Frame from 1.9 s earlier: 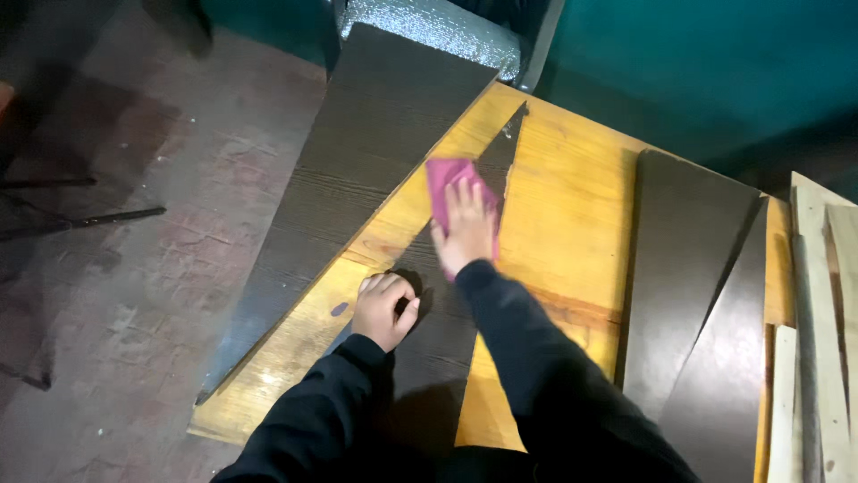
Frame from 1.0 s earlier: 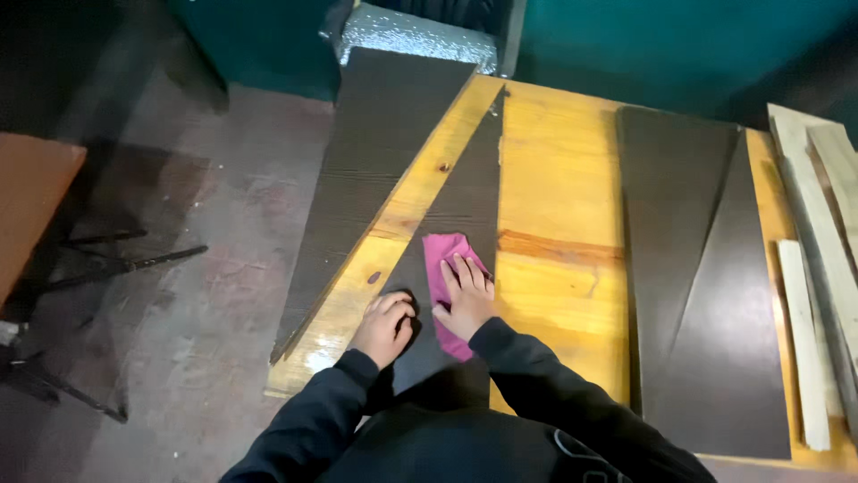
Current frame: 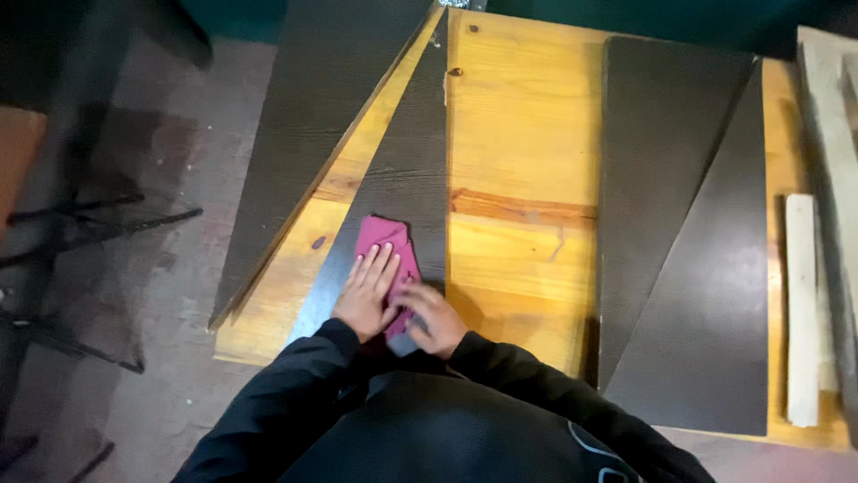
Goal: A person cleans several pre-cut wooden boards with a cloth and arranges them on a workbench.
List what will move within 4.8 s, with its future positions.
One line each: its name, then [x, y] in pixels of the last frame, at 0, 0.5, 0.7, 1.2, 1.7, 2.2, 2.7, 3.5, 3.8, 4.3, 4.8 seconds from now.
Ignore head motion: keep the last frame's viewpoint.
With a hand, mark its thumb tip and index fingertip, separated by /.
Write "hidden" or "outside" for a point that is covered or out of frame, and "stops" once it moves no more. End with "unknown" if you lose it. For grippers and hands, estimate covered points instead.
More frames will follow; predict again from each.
pink cloth: [389, 266] [382, 250] [401, 244] [370, 271] [404, 227] [364, 266] [398, 231] [375, 260] [328, 302] [413, 282] [363, 276]
left hand: [397, 304]/[397, 257] [396, 267]/[392, 228] [417, 264]/[420, 227] [369, 302]/[389, 269] [407, 250]/[423, 217] [362, 298]/[387, 269] [402, 252]/[418, 221] [379, 292]/[395, 256] [329, 336]/[347, 300] [418, 313]/[433, 276] [383, 292]/[380, 252]
right hand: [403, 322]/[391, 298] [418, 340]/[406, 321] [409, 340]/[400, 318] [369, 347]/[400, 307] [369, 345]/[402, 302] [378, 313]/[408, 267] [380, 308]/[407, 262] [377, 308]/[411, 262] [420, 293]/[429, 261] [418, 346]/[419, 328] [437, 364]/[426, 341]

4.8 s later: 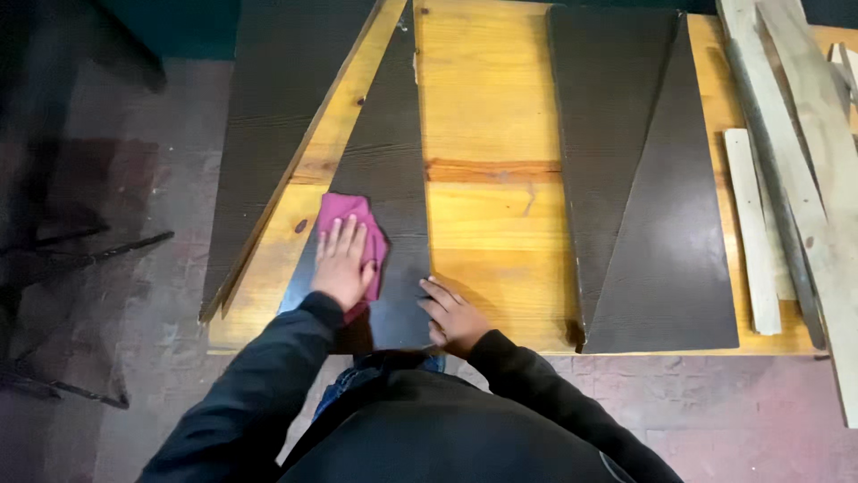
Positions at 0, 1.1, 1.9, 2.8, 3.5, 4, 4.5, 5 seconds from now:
pink cloth: [351, 250] [371, 305] [388, 298] [348, 303] [408, 297] [392, 301] [465, 320] [720, 317]
left hand: [372, 263]/[365, 225] [379, 338]/[388, 298] [401, 328]/[404, 287] [363, 332]/[361, 289] [395, 299]/[403, 280] [327, 294]/[344, 290] [402, 320]/[420, 303] [576, 335]/[590, 323]
right hand: [434, 323]/[420, 302] [460, 335]/[451, 323] [484, 347]/[485, 311] [455, 341]/[445, 312] [418, 351]/[423, 298] [406, 351]/[403, 318] [506, 340]/[460, 328] [768, 350]/[716, 329]

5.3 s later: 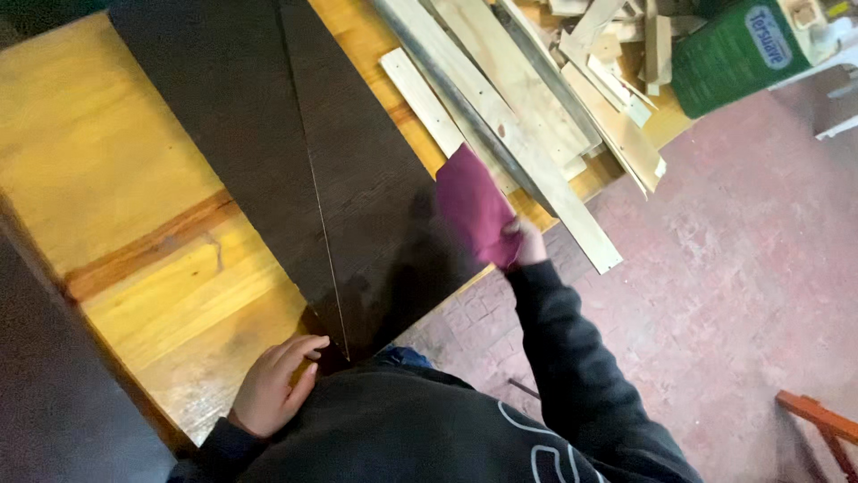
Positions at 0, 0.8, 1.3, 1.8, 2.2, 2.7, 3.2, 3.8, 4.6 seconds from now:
dark triangular board with chipped edge: [54, 389] [54, 389] [54, 389] [41, 390] [39, 393] [144, 295] [194, 277] [205, 285] [212, 279]
left hand: [315, 367]/[329, 344] [174, 411]/[188, 393] outside outside outside [66, 395]/[75, 393] [127, 356]/[137, 355] [139, 357]/[144, 352] [148, 369]/[149, 366]
right hand: [503, 233]/[491, 220] [392, 264]/[388, 240] [187, 410]/[182, 398] [179, 402]/[191, 389] [142, 416]/[159, 407] [252, 329]/[260, 318] [283, 331]/[296, 298] [329, 326]/[327, 308] [358, 324]/[358, 313]

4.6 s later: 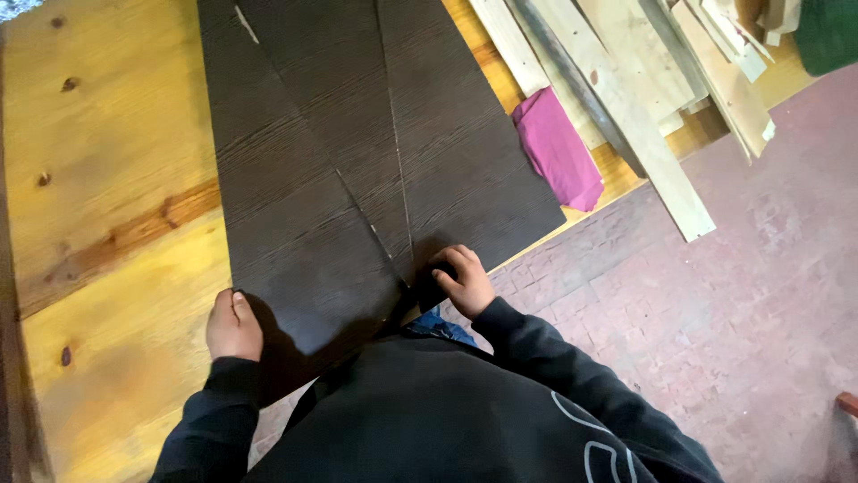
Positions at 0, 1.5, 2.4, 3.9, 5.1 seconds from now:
pink cloth: [556, 150] [450, 213] [144, 376] [144, 295] [83, 163]
dark triangular board with chipped edge: [298, 217] [145, 160] stops
dark tapered board: outside outside outside [3, 255] outside
left hand: [238, 297]/[237, 295] [382, 288]/[398, 271] [51, 416]/[49, 382] [95, 438]/[45, 415] [31, 223]/outside
right hand: [432, 273]/[432, 263] [481, 239]/[482, 219] [169, 382]/[177, 339] [130, 319]/[134, 276] [59, 222]/[22, 177]

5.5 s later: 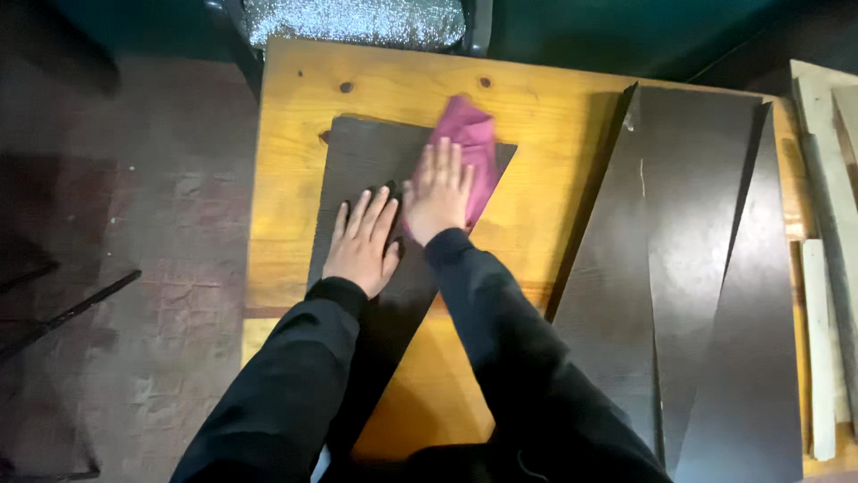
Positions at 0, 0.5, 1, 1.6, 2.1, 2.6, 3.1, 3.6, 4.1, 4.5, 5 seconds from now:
pink cloth: [459, 161] [478, 146] [448, 185] [460, 160] [401, 179] [390, 175] [365, 206] [365, 231] [372, 210] [374, 235] [385, 259]
left hand: [397, 245]/[394, 202] [390, 236]/[384, 197] [384, 241]/[380, 203] [389, 236]/[382, 215] [390, 236]/[380, 219] [385, 234]/[377, 215] [383, 237]/[384, 207] [383, 272]/[386, 219] [393, 265]/[396, 221] [380, 279]/[392, 237] [385, 302]/[408, 260]
right hand: [409, 184]/[429, 146] [429, 169]/[447, 131] [417, 231]/[412, 186] [433, 211]/[425, 166] [385, 234]/[363, 186] [358, 174]/[369, 137] [381, 194]/[371, 174] [398, 222]/[398, 194] [386, 229]/[382, 204] [413, 247]/[403, 236] [420, 326]/[420, 303]

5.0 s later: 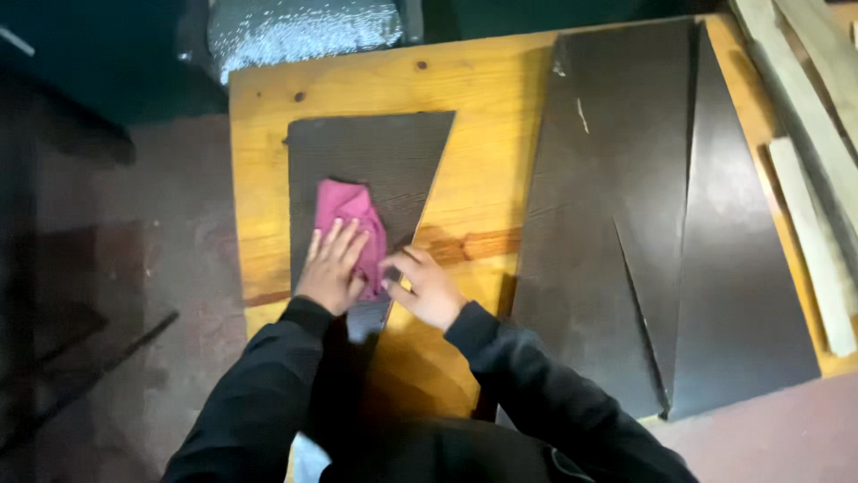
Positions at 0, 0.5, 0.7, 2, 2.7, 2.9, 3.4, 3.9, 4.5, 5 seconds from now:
pink cloth: [350, 236] [378, 269] [333, 249] [339, 275] [350, 343] [351, 363] [354, 361] [319, 454] [316, 462] [353, 366]
left hand: [359, 276]/[369, 232] [387, 307]/[399, 268] [353, 272]/[352, 234] [377, 297]/[361, 257] [363, 351]/[358, 314] [361, 373]/[358, 336] [371, 369]/[363, 332] [334, 462]/[319, 424] [347, 482]/[320, 440] [381, 377]/[353, 339]
right hand: [385, 285]/[382, 265] [411, 358]/[404, 346] [419, 372]/[411, 365] [419, 427]/[411, 417] [387, 358]/[381, 325] [383, 350]/[378, 314] [395, 349]/[382, 338] [419, 357]/[405, 358] [425, 354]/[411, 358] [423, 341]/[410, 341]

